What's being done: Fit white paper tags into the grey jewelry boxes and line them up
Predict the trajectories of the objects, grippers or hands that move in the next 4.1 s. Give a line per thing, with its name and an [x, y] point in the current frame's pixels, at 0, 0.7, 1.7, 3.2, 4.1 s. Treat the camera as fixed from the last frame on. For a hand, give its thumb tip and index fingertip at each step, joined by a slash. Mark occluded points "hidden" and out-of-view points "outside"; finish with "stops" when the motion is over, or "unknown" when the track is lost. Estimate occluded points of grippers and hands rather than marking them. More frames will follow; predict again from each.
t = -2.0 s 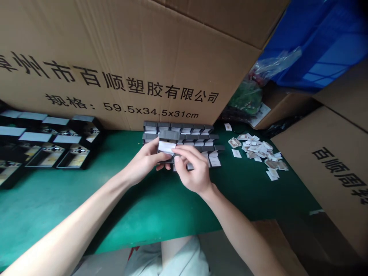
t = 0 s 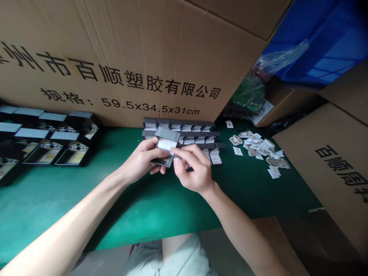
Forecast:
left hand: [171, 153]/[167, 152] [172, 153]/[174, 136] [169, 139]/[169, 149] [174, 145]/[173, 142] [172, 145]/[170, 143]
right hand: [178, 160]/[170, 152] [179, 158]/[168, 149] [186, 156]/[173, 146] [164, 170]/[161, 159] [162, 172]/[162, 160]

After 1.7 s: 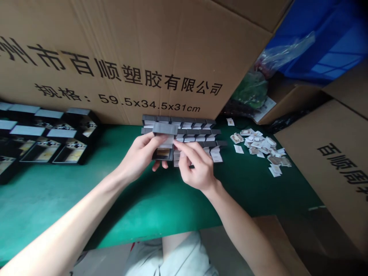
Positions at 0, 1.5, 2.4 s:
grey jewelry box: [164, 142] [168, 149] [167, 149]
left hand: [168, 137]/[169, 147] [173, 143]/[173, 140] [172, 143]/[169, 141]
right hand: [186, 154]/[172, 144] [163, 168]/[161, 157] [161, 170]/[161, 158]

